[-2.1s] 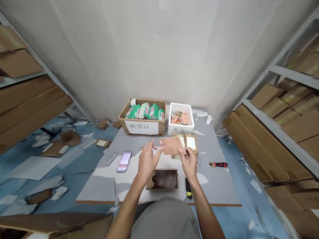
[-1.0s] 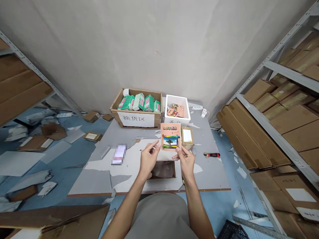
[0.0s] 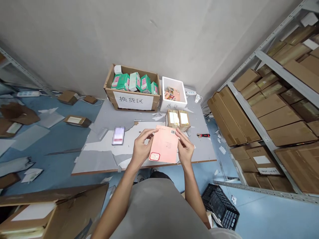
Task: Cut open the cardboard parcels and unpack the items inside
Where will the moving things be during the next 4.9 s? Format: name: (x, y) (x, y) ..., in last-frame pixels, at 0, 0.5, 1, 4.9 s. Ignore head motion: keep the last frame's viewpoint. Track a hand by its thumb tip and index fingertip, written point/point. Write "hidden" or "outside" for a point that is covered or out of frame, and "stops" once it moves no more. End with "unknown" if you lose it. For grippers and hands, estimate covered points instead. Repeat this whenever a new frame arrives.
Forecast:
flat pink box with tree picture: (164, 144) (164, 127) (164, 139) hidden
open empty cardboard box: (162, 148) (162, 148) (162, 148) outside
left hand: (156, 135)/(159, 131) (153, 135)/(153, 129) (160, 129)/(159, 130) outside
right hand: (176, 138)/(173, 133) (172, 137)/(174, 128) (171, 132)/(171, 140) outside

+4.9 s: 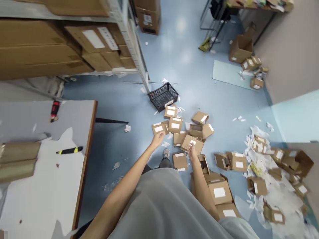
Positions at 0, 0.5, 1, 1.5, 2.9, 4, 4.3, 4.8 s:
long taped cardboard parcel with white label: (20, 151) (20, 151) (20, 151) (7, 154) (61, 189) (52, 188) (49, 189) (30, 197)
left hand: (166, 132)/(166, 134) (108, 165)/(107, 159) (36, 199)/(37, 191) outside/(5, 200) (49, 214)/(47, 210) (41, 215)/(56, 206) (59, 207)/(61, 204) outside/(10, 229)
right hand: (192, 140)/(190, 143) (129, 141)/(136, 140) (51, 163)/(65, 153) outside (60, 182)/(40, 188) (49, 171)/(62, 168) (58, 174)/(64, 170) (16, 185)/(33, 176)

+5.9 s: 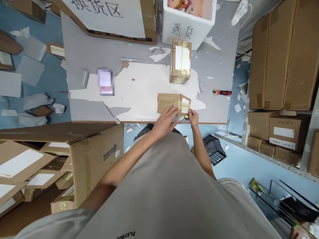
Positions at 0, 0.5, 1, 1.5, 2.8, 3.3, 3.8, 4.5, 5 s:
long taped cardboard parcel with white label: (173, 104) (161, 103) (144, 102) (158, 102) (161, 104) (164, 105) (164, 105) (159, 105) (157, 106)
taped cardboard parcel with two white labels: (180, 60) (180, 60) (180, 60) (180, 60) (180, 60) (181, 60) (191, 68) stops
yellow and black utility knife: (186, 117) (186, 117) (186, 117) (186, 117) (186, 117) (186, 117) (186, 117) (179, 108) (134, 102)
left hand: (178, 120)/(180, 110) (152, 109)/(151, 102) (125, 104)/(127, 109) (143, 106)/(140, 103) (145, 106)/(142, 99) (180, 82)/(175, 73) (188, 89)/(184, 78) (150, 110)/(149, 100) (150, 111)/(151, 103)
right hand: (189, 108)/(186, 109) (176, 108)/(175, 108) (134, 109)/(136, 109) (170, 105)/(172, 107) (175, 104)/(176, 107) (181, 73)/(182, 70) (189, 89)/(195, 86) (181, 112)/(187, 107) (163, 106)/(164, 101)

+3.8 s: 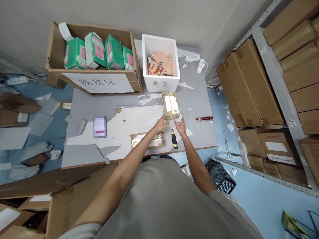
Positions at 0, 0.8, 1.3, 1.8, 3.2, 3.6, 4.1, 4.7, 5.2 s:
long taped cardboard parcel with white label: (147, 141) (144, 141) (143, 142) (144, 142) (148, 141) (149, 141) (140, 145) (148, 141) (147, 140)
yellow and black utility knife: (174, 139) (166, 141) (127, 145) (119, 148) (166, 136) (169, 137) (155, 138) (147, 136) (124, 147)
left hand: (171, 122)/(167, 114) (138, 146)/(138, 137) (138, 147)/(140, 140) (140, 147)/(141, 139) (139, 145)/(137, 139) (137, 145)/(135, 140) (124, 148)/(123, 143) (138, 136)/(140, 134) (144, 136)/(143, 133)
right hand: (173, 122)/(179, 117) (171, 143)/(176, 136) (149, 141)/(151, 136) (141, 146)/(145, 141) (172, 137)/(171, 137) (170, 141)/(169, 140) (158, 138)/(157, 140) (160, 135)/(163, 129) (148, 147)/(152, 139)

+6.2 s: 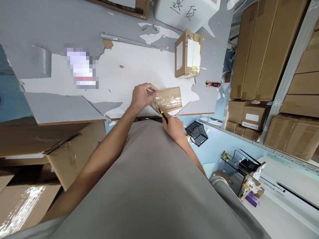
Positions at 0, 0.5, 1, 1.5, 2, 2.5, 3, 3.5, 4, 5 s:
long taped cardboard parcel with white label: (167, 100) (167, 99) (168, 102) (168, 102) (168, 103) (168, 104) (161, 99) (155, 97) stops
yellow and black utility knife: (164, 117) (164, 112) (165, 112) (167, 115) (163, 114) (182, 106) (178, 101) (171, 98) (172, 100) (172, 105)
left hand: (157, 94)/(158, 91) (156, 94)/(155, 91) (160, 97)/(157, 94) (158, 97)/(156, 95) (159, 96)/(157, 95) (158, 94)/(156, 92) (154, 105)/(150, 84) (156, 98)/(151, 81) (168, 100)/(168, 93) (164, 100)/(166, 92)
right hand: (164, 119)/(164, 114) (163, 114)/(161, 107) (164, 115)/(159, 112) (166, 117)/(160, 117) (164, 116)/(158, 109) (180, 106)/(179, 104) (174, 101)/(173, 104) (167, 99)/(166, 100) (173, 101)/(169, 96) (173, 107)/(173, 100)

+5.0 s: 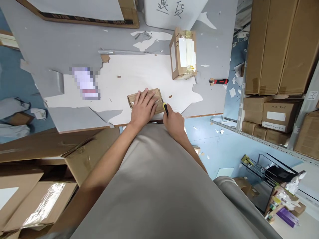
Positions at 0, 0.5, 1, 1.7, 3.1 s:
long taped cardboard parcel with white label: (146, 103) (146, 103) (147, 103) (139, 104) (154, 102)
yellow and black utility knife: (165, 110) (165, 108) (167, 113) (184, 98) (179, 95)
left hand: (157, 105)/(159, 97) (157, 105)/(159, 99) (157, 104)/(159, 99) (138, 110)/(141, 99) (140, 109)/(139, 102)
right hand: (166, 112)/(168, 104) (165, 112)/(167, 104) (167, 117)/(168, 114) (183, 103)/(187, 98) (178, 98)/(175, 90)

